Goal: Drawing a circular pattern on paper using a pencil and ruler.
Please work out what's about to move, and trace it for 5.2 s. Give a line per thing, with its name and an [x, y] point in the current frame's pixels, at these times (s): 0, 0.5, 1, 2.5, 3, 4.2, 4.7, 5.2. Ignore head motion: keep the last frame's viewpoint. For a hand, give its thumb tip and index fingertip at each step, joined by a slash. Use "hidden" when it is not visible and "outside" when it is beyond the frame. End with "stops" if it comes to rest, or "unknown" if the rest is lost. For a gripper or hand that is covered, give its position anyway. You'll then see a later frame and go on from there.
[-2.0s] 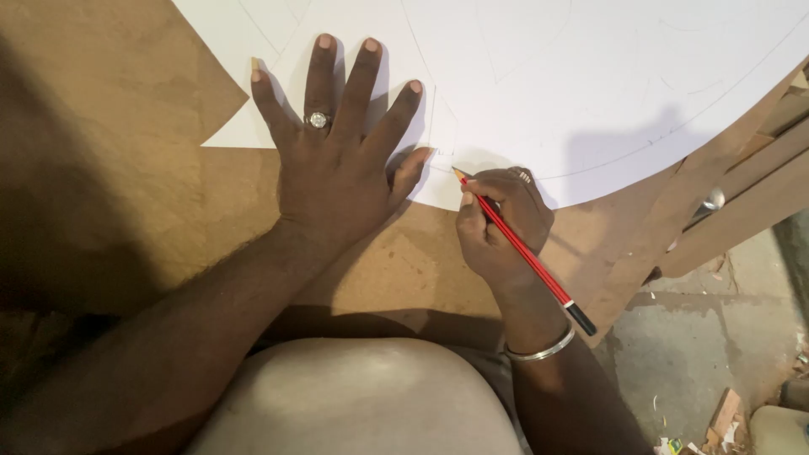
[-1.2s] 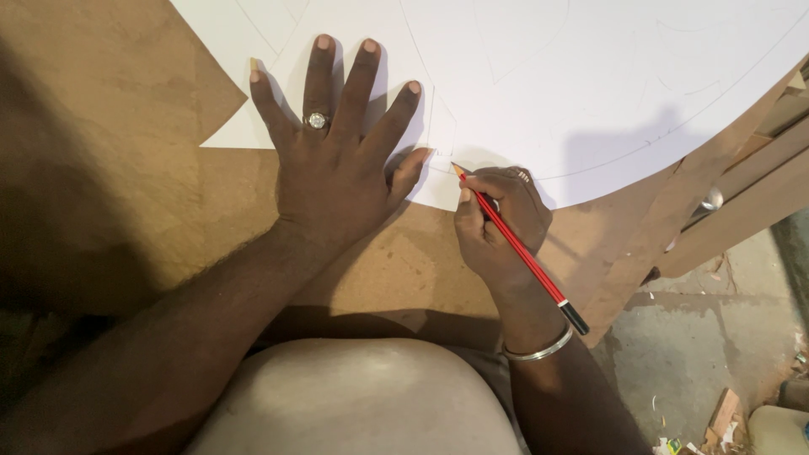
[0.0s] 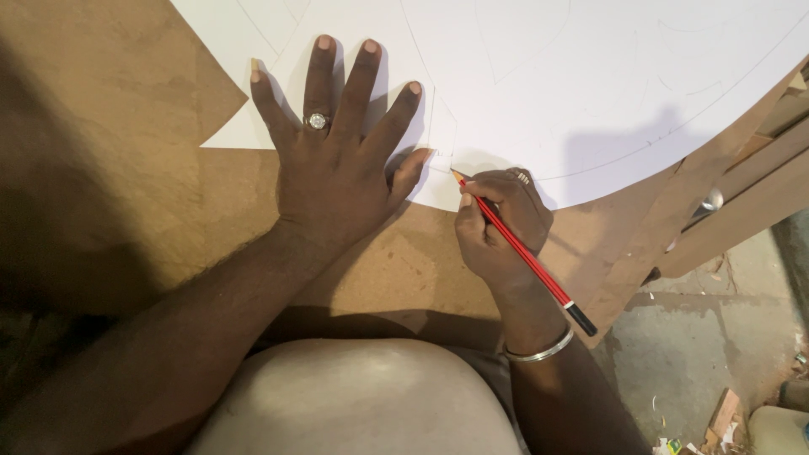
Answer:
curved triangular paper template: [293, 82] [294, 82] [294, 83] [322, 90] stops
left hand: [421, 157]/[412, 83] [421, 158]/[412, 84] [421, 159]/[410, 85] [434, 172]/[439, 114] [433, 172]/[431, 117] [427, 169]/[428, 115] [446, 170]/[425, 122] [444, 178]/[424, 119]

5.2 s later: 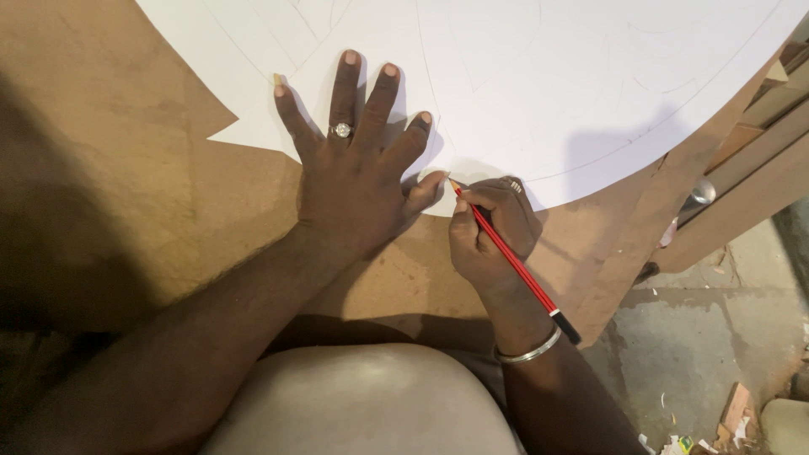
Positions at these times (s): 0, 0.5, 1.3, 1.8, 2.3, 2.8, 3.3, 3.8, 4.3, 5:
red pencil: [513, 260] [517, 262] [512, 263] [510, 261] [527, 263] [532, 265] [525, 264] stops
left hand: [438, 181]/[416, 125] [440, 179]/[415, 127] [438, 180]/[415, 126] [436, 181]/[415, 124] [433, 178]/[416, 123] [430, 170]/[427, 119] stops
right hand: [464, 197]/[467, 197] [464, 200]/[468, 199] [465, 202]/[466, 197] [462, 199]/[464, 197] [475, 202]/[479, 199] [484, 206]/[485, 200] [473, 203]/[480, 201] [473, 208]/[476, 201] stops

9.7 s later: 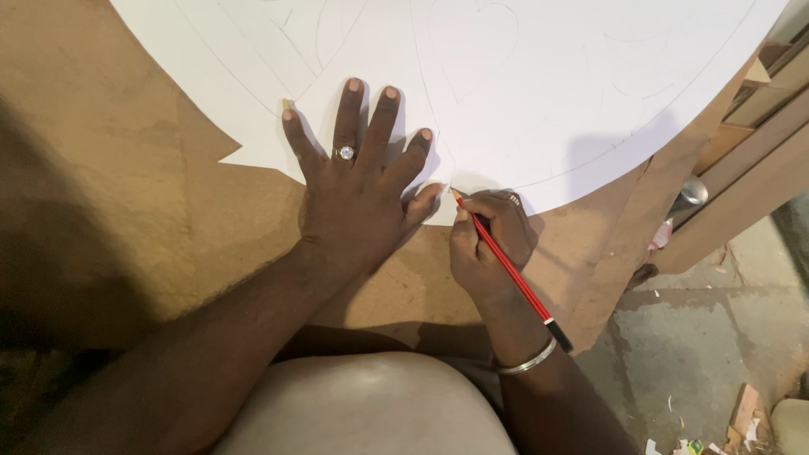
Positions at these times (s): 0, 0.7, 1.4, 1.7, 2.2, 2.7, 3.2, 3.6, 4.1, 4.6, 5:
red pencil: [511, 269] [508, 265] [517, 271] [519, 273] [513, 274] [513, 274] [514, 273] [516, 274] [644, 290] [657, 296] [579, 300]
large white paper circle: [473, 82] [473, 82] [473, 82] [473, 82] [473, 82] [473, 82] [473, 82] [473, 82] [473, 82] [461, 50] [480, 45]
curved triangular paper template: [321, 124] [322, 124] [321, 126] [305, 128] [257, 144] [258, 145] [260, 145] [260, 146] [261, 147] [265, 151] [264, 153]
left hand: [434, 191]/[420, 135] [436, 191]/[420, 135] [434, 192]/[420, 135] [422, 193]/[407, 135] [383, 198]/[364, 144] [384, 198]/[364, 143] [385, 200]/[365, 142] [386, 203]/[366, 144] [382, 199]/[368, 139] [383, 204]/[365, 150] [381, 206]/[366, 152]
right hand: [464, 206]/[468, 203] [462, 201]/[471, 199] [466, 212]/[468, 210] [471, 213]/[477, 208] [467, 218]/[471, 211] [463, 217]/[469, 213] [467, 219]/[470, 213] [469, 220]/[470, 214] [617, 231]/[626, 212] [612, 219]/[608, 202] [538, 233]/[548, 229]

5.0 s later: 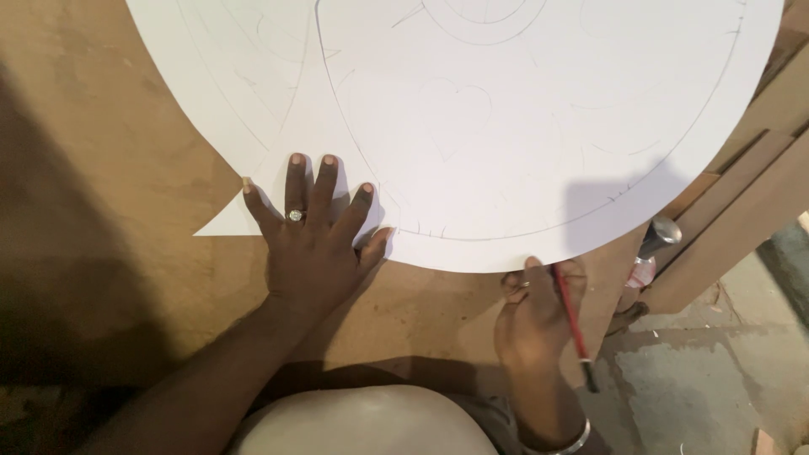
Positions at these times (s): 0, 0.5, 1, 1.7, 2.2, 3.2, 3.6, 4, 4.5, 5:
red pencil: [575, 326] [594, 322] [671, 323] [595, 313] [588, 313] [576, 316] [530, 312] [501, 310] [498, 314] [495, 314]
large white paper circle: [465, 107] [455, 102] [474, 91] [481, 54] [478, 59] [484, 48] [471, 49] [470, 36] stops
curved triangular paper template: [274, 191] [275, 193] [282, 194] [332, 208] [376, 279] [360, 328] [338, 359] [333, 353] [306, 360] [306, 360]
left hand: [383, 237]/[368, 188] [382, 236]/[364, 187] [383, 239]/[367, 193] [385, 292]/[375, 249] [390, 321]/[385, 287] [353, 300]/[335, 259] [356, 284]/[336, 235] [355, 307]/[334, 255] outside outside
right hand: [533, 261]/[542, 257] [529, 253]/[535, 243] [602, 255]/[624, 251] [583, 262]/[602, 263] [580, 263]/[598, 261] [564, 265]/[576, 261] [516, 267]/[532, 259] [500, 273]/[513, 265] stops

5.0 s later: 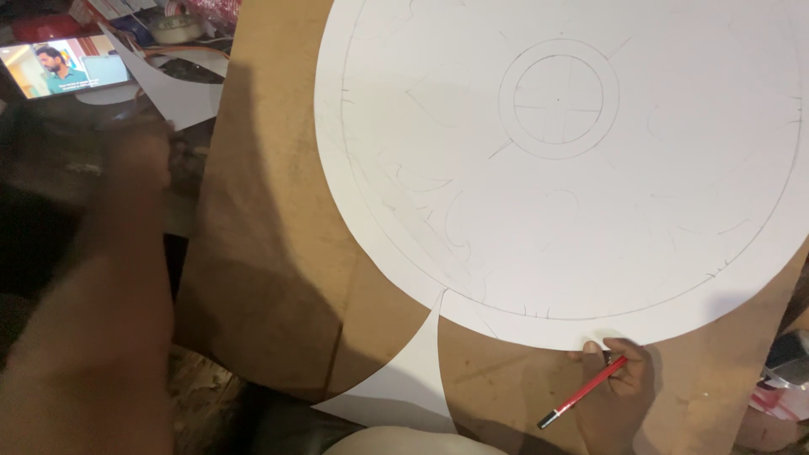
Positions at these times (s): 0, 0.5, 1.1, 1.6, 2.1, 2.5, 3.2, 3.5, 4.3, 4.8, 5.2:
red pencil: [585, 391] [581, 394] [580, 392] [577, 391] [577, 393] [578, 393] [575, 396] [577, 399] [583, 402] [577, 419] outside
large white paper circle: [557, 133] [557, 133] [557, 133] [557, 133] [557, 133] [557, 133] [557, 133] [557, 133] [522, 155] [475, 181] [500, 218]
steel ruler: hidden hidden hidden hidden [184, 103] [137, 146] [224, 252] [183, 132] [232, 134] [390, 217] [435, 227]
curved white paper offcuts: [177, 97] [180, 59] [190, 89] [186, 94] [176, 82] [196, 103] stops
left hand: [182, 113]/[178, 112] [154, 86]/[155, 83] [179, 111]/[174, 101] [193, 141]/[187, 136] [141, 135]/[161, 123] [95, 175]/[101, 192] [248, 343]/[248, 354] [233, 266]/[246, 293] [221, 252]/[207, 239] [384, 314]/[383, 317] [405, 319]/[403, 316]
right hand: [590, 348]/[605, 342] [586, 353]/[602, 349] [587, 352]/[601, 349] [582, 351]/[598, 344] [583, 354]/[597, 347] [582, 353]/[599, 346] [580, 356]/[595, 349] [583, 359]/[598, 352] [583, 360]/[597, 353] [582, 377]/[593, 377] [560, 442]/[577, 440]

